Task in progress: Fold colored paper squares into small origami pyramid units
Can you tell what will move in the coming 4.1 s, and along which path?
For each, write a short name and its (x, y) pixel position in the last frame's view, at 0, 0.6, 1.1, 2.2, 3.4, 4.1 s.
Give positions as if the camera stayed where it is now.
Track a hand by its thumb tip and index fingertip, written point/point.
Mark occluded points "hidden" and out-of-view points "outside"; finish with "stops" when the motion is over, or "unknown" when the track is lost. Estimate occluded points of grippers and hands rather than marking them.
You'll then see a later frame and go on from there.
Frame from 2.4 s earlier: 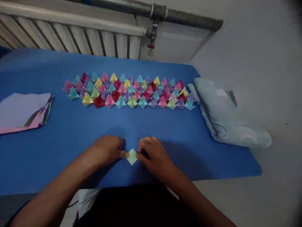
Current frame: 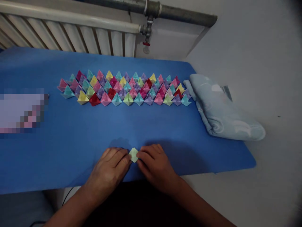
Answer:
left hand: (128, 160)/(133, 156) (129, 156)/(130, 153) (129, 153)/(130, 156) (130, 149)/(128, 156) (128, 152)/(118, 153) (127, 152)/(118, 153)
right hand: (140, 158)/(137, 157) (141, 152)/(139, 156) (139, 151)/(140, 155) (137, 151)/(141, 153) (134, 151)/(140, 151) (143, 151)/(141, 151)

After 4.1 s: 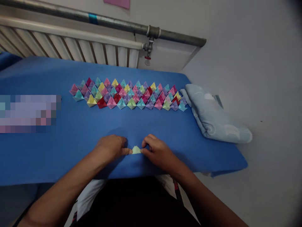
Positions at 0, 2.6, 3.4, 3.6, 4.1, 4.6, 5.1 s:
left hand: (130, 150)/(122, 151) (134, 153)/(134, 154) (125, 153)/(130, 148) (128, 151)/(132, 147) (135, 153)/(136, 154) (133, 154)/(135, 155) (129, 153)/(131, 154)
right hand: (145, 149)/(143, 149) (143, 148)/(140, 148) (142, 155)/(136, 150) (144, 152)/(137, 149) (139, 153)/(135, 153) (140, 154)/(136, 156) (140, 153)/(138, 156)

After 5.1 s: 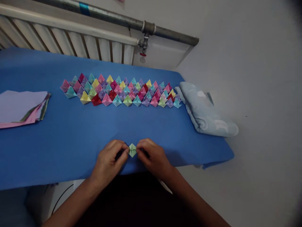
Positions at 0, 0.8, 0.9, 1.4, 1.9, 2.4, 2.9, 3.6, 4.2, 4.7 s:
light green origami unit: (133, 150) (132, 149) (132, 149) (131, 149) (131, 152) (131, 152) (133, 152) (128, 154) (128, 156) (128, 153)
left hand: (127, 149)/(129, 150) (129, 150)/(129, 146) (128, 150)/(129, 146) (125, 148)/(130, 141) (126, 147)/(131, 141) (125, 147)/(131, 144) (128, 146)/(134, 139) (122, 146)/(127, 143) (124, 151)/(127, 151) (124, 148)/(126, 149)
right hand: (138, 149)/(136, 152) (141, 154)/(139, 156) (141, 154)/(139, 156) (140, 157)/(138, 160) (134, 148)/(131, 147) (134, 144)/(134, 149) (138, 158)/(136, 152) (138, 148)/(133, 145) (132, 154)/(130, 151) (132, 150)/(131, 152)

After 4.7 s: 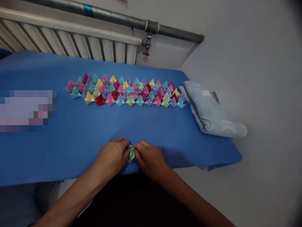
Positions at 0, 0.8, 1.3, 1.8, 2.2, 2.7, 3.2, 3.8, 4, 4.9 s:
light green origami unit: (131, 153) (131, 119) (131, 120) (132, 117) (132, 116) (133, 118) (132, 115) (130, 115) (131, 115) (134, 117)
left hand: (127, 148)/(129, 149) (127, 114)/(128, 117) (127, 114)/(128, 117) (127, 113)/(129, 114) (124, 112)/(126, 114) (131, 112)/(132, 115) (127, 110)/(130, 109) (127, 111)/(134, 108) (127, 109)/(131, 111) (131, 113)/(133, 115)
right hand: (135, 150)/(134, 152) (133, 114)/(132, 116) (134, 114)/(133, 116) (137, 114)/(136, 111) (140, 114)/(139, 115) (135, 114)/(133, 115) (141, 112)/(138, 111) (136, 119)/(134, 121) (139, 116)/(136, 118) (139, 116)/(134, 110)

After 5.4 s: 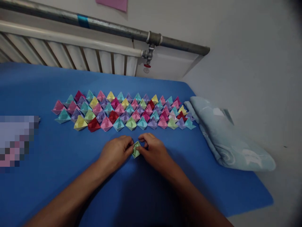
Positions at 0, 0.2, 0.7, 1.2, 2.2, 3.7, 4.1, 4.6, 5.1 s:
light green origami unit: (136, 150) (136, 150) (136, 149) (136, 151) (137, 149) (61, 128) (65, 124) stops
left hand: (132, 145)/(132, 148) (133, 145)/(132, 146) (134, 143)/(133, 147) (133, 144)/(131, 149) (126, 139)/(127, 139) (58, 137)/(64, 138) (61, 130)/(64, 131) (60, 127)/(64, 128) (2, 139)/(1, 134)
right hand: (141, 146)/(137, 141) (141, 146)/(137, 143) (140, 146)/(138, 146) (140, 143)/(138, 147) (143, 141)/(142, 140) (146, 134)/(145, 135) stops

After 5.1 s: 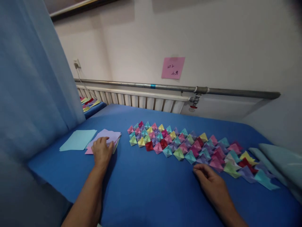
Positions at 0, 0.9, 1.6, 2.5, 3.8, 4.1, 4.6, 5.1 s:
lavender paper square: (106, 139) (105, 139) (104, 139) (150, 189) (162, 222) (162, 223) (161, 225) (155, 220)
left hand: (112, 141)/(111, 138) (109, 142)/(107, 144) (105, 140)/(102, 140) (153, 210)/(154, 213) outside/(144, 204) outside/(160, 220) outside outside
right hand: (195, 168)/(194, 169) (194, 168)/(193, 169) (193, 168)/(193, 169) (192, 188)/(188, 181) outside/(187, 204) outside/(181, 206) outside/(180, 208) outside

